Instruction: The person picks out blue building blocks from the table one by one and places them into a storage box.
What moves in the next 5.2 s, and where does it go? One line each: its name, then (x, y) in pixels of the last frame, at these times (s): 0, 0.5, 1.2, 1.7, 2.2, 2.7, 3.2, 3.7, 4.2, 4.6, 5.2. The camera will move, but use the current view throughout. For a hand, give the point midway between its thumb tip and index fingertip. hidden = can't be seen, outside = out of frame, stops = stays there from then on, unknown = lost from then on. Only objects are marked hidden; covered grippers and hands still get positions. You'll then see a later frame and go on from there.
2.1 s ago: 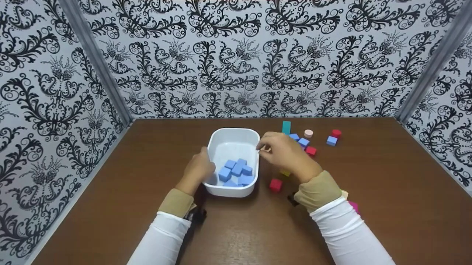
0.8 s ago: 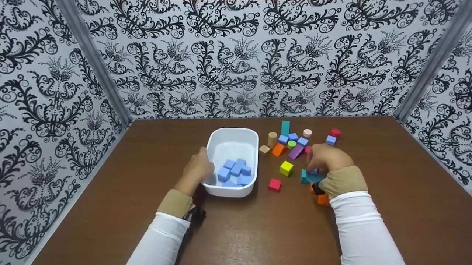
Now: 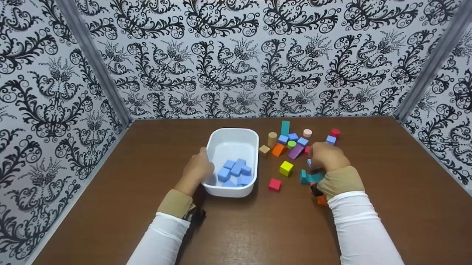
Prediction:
light blue cube block: (310, 163) (307, 156) (286, 150) (267, 153) (251, 155) (241, 162) (240, 169) (240, 169) (241, 168) (233, 177) (233, 177)
right hand: (315, 169) (312, 163) (285, 153) (267, 155) (250, 158) (240, 166) (238, 172) (238, 172) (237, 171) (237, 170) (254, 151)

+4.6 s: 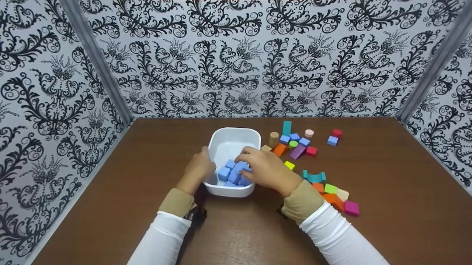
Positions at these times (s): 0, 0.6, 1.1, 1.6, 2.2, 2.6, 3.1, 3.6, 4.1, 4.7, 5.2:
light blue cube block: (333, 141) (333, 141) (333, 141) (333, 141) (333, 141) (333, 141) (336, 145) (349, 149) (308, 128) (248, 147) (240, 153)
right hand: (239, 170) (256, 151) (295, 129) (313, 138) (329, 148) (333, 148) (332, 153) (348, 151) (305, 132) (248, 150) (238, 159)

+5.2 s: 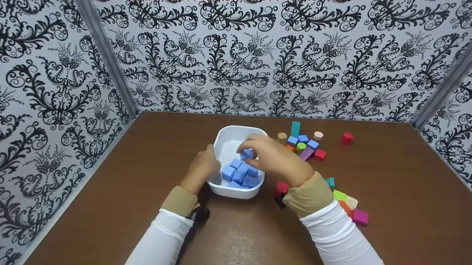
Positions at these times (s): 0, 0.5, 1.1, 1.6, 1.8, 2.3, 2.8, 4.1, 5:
light blue cube block: (247, 155) (247, 157) (248, 162) (247, 162) (247, 163) (242, 174) stops
right hand: (244, 160) (243, 162) (245, 167) (244, 169) (244, 168) (245, 164) (269, 143) (315, 149) (318, 145)

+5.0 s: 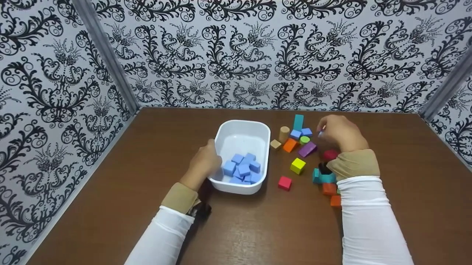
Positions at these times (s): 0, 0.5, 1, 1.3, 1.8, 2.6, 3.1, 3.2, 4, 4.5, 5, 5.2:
light blue cube block: (322, 133) (308, 127) (288, 130) (278, 136) (263, 146) (249, 157) stops
right hand: (322, 138) (303, 129) (282, 135) (274, 139) (259, 151) (246, 164) (247, 163) (247, 163) (246, 163) (245, 161) (248, 161) (250, 159)

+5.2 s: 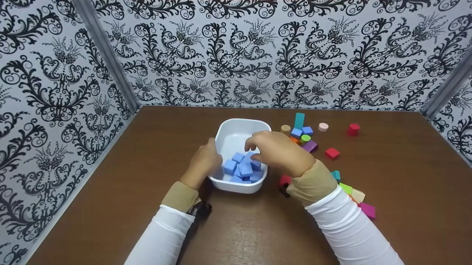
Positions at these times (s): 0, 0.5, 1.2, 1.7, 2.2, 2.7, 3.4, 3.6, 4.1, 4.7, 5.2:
light blue cube block: (296, 132) (296, 132) (296, 132) (297, 136) (298, 139) (302, 123) (269, 137) (265, 140) (257, 149) (250, 159) (251, 160)
right hand: (250, 158) (276, 136) (302, 133) (298, 143) (297, 142) (298, 129) (266, 142) (261, 146) (252, 156) (248, 167) (248, 168)

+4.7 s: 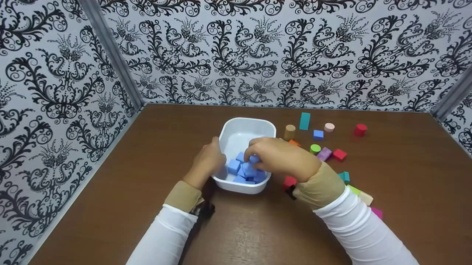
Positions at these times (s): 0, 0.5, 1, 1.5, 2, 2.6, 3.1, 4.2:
light blue cube block: (254, 159) (255, 160) (267, 157) (261, 157) stops
right hand: (252, 167) (252, 169) (264, 165) (259, 164) (259, 161) (268, 150) (296, 130) (314, 141)

